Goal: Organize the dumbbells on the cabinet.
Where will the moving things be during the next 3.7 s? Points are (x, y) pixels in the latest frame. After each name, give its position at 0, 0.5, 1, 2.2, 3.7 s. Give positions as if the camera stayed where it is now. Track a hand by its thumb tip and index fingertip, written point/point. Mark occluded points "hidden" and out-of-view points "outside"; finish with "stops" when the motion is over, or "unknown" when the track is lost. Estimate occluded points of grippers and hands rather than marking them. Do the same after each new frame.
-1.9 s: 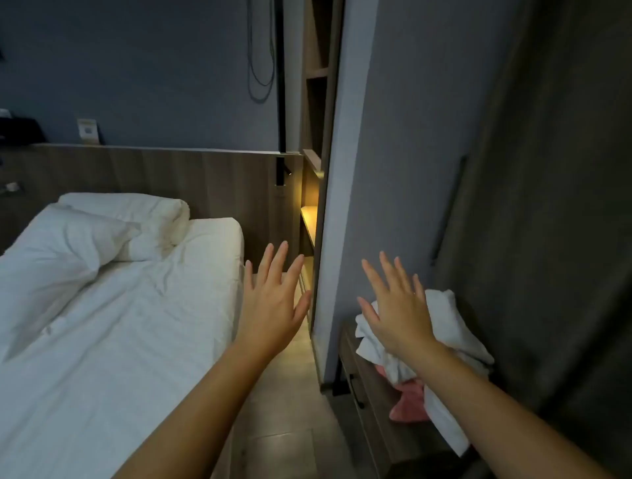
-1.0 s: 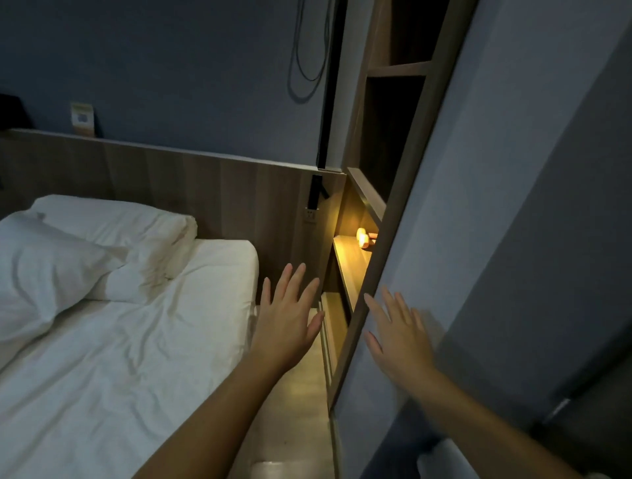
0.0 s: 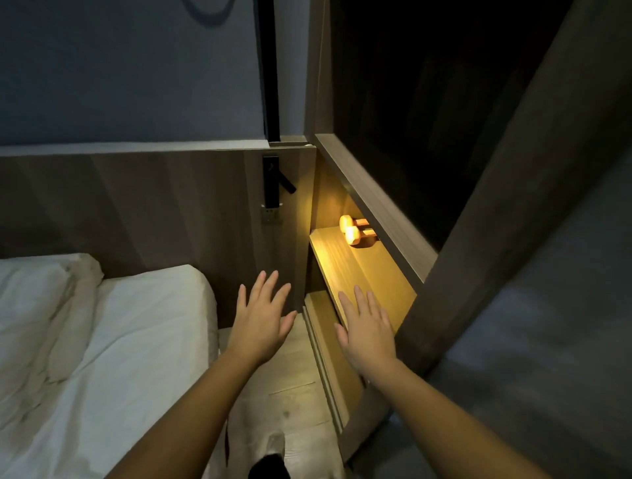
left hand: (293, 309)/(287, 281) (306, 251)/(311, 236) (319, 249)/(324, 237) (345, 240)/(356, 227) (366, 249)/(363, 242)
right hand: (336, 319)/(342, 286) (331, 274)/(343, 254) (338, 267)/(348, 251) (363, 254)/(368, 238) (381, 244)/(391, 234)

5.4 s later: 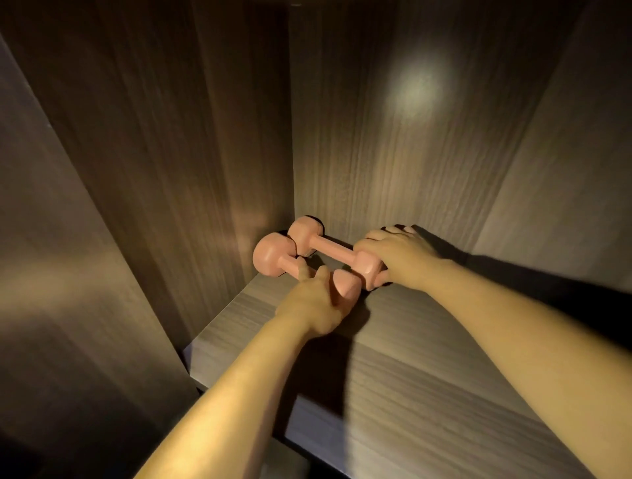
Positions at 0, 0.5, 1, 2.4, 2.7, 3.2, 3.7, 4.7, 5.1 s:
pink dumbbell: (300, 270) (294, 267) (289, 265) (285, 251) stops
pink dumbbell: (336, 251) (350, 265) (364, 279) (357, 276) (333, 266) (327, 262) (327, 260) (324, 270) (324, 270)
right hand: (372, 281)/(353, 249) (375, 310)/(362, 273) (367, 335)/(363, 289) (371, 282)/(360, 278) (339, 272)/(324, 275) (326, 273)/(320, 268) (330, 277)/(330, 266) (460, 463)/(467, 375) (525, 450)/(501, 375)

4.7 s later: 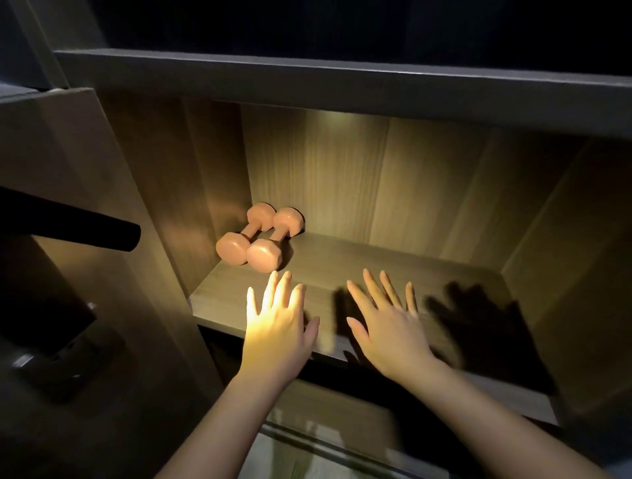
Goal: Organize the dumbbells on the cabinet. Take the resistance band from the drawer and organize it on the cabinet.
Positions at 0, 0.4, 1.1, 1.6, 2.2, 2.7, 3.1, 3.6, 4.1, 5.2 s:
left hand: (319, 310)/(303, 279) (316, 269)/(297, 237) (517, 294)/(492, 238) outside unknown
right hand: (347, 314)/(350, 275) (350, 280)/(354, 264) (613, 302)/(574, 241) outside unknown

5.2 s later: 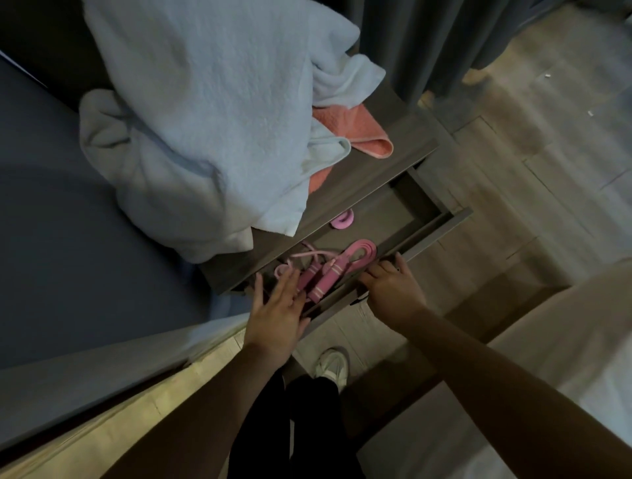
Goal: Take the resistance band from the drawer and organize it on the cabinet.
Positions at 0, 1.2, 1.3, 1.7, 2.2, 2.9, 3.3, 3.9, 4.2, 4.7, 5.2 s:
wooden drawer with black handle: (351, 255) (364, 279) (366, 284) (366, 284) (366, 284) (366, 284) (366, 284) (366, 284) (366, 284) (366, 284) hidden
pink resistance band with heart-shaped handles: hidden (338, 222) (338, 222) (338, 222) (338, 222) (358, 264) (342, 383) outside outside hidden hidden
pink resistance band with heart-shaped handles: (342, 218) (342, 218) (342, 218) (342, 218) (362, 243) (393, 265) (417, 345) outside hidden hidden hidden
left hand: (308, 317)/(306, 282) (344, 366)/(334, 339) (345, 347)/(339, 309) (345, 278)/(340, 239) (328, 262)/(335, 240) (334, 285)/(343, 283) (308, 372)/(352, 370) outside outside unknown
right hand: (368, 292)/(350, 273) (404, 342)/(388, 326) (404, 335)/(385, 313) (378, 274)/(373, 237) (373, 251)/(373, 241) (406, 265)/(406, 261) (455, 281)/(453, 248) outside outside unknown

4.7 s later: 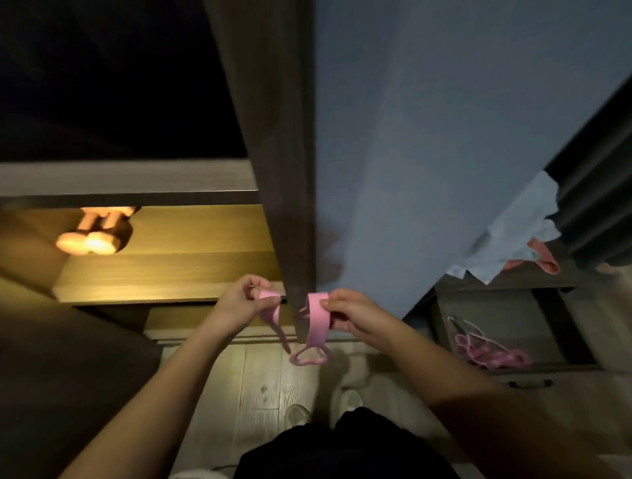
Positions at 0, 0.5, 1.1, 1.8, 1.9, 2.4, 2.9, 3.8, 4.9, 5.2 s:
pink resistance band with heart-shaped handles: (272, 308) (158, 335) (111, 341) (90, 391) (86, 400) (108, 391) (115, 392) (108, 383) (122, 387) (128, 391)
pink resistance band with heart-shaped handles: (318, 321) (221, 306) (166, 317) (156, 364) (158, 360) (184, 373) (169, 369) (147, 368) (128, 383) (133, 391)
left hand: (279, 301)/(271, 290) (159, 308)/(167, 316) (114, 328)/(129, 320) (90, 376)/(93, 349) (82, 371)/(89, 358) (96, 351)/(108, 338) (103, 350)/(112, 339) (98, 349)/(86, 335) (80, 347)/(115, 334) (101, 349)/(109, 337)
right hand: (320, 305)/(322, 306) (214, 281)/(215, 287) (172, 299)/(163, 299) (162, 351)/(148, 340) (164, 347)/(154, 338) (172, 345)/(195, 316) (181, 356)/(167, 341) (150, 336)/(148, 323) (135, 330)/(124, 342) (142, 331)/(129, 342)

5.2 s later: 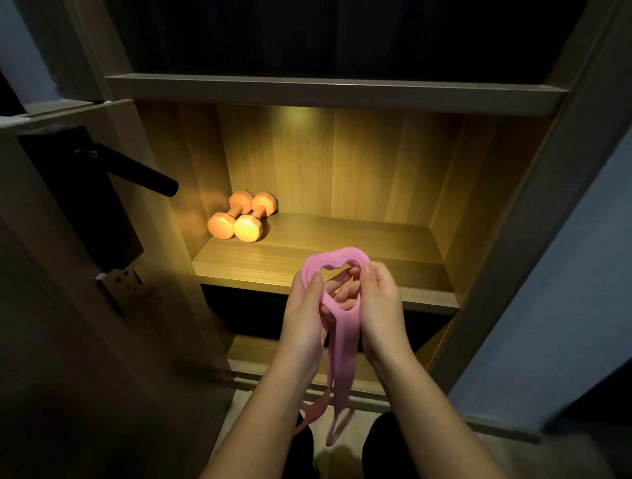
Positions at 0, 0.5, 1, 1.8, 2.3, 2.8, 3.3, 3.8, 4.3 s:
pink resistance band with heart-shaped handles: (332, 346) (330, 349) (324, 351) (339, 292) (343, 322) (336, 311) (327, 322) (330, 308) (341, 311)
pink resistance band with heart-shaped handles: (345, 344) (341, 345) (332, 346) (348, 292) (347, 323) (339, 311) (332, 322) (333, 308) (345, 311)
left hand: (319, 273)/(329, 261) (312, 277)/(320, 263) (312, 274)/(327, 266) (337, 204)/(347, 215) (348, 219)/(353, 211) (350, 228)/(350, 219) (342, 231)/(338, 224) (339, 236)/(351, 252) (364, 276)/(367, 280)
right hand: (365, 264)/(347, 275) (358, 270)/(344, 285) (355, 277)/(347, 273) (381, 220)/(379, 207) (377, 224)/(370, 217) (370, 230)/(361, 226) (343, 239)/(345, 240) (352, 225)/(354, 229) (364, 210)/(367, 215)

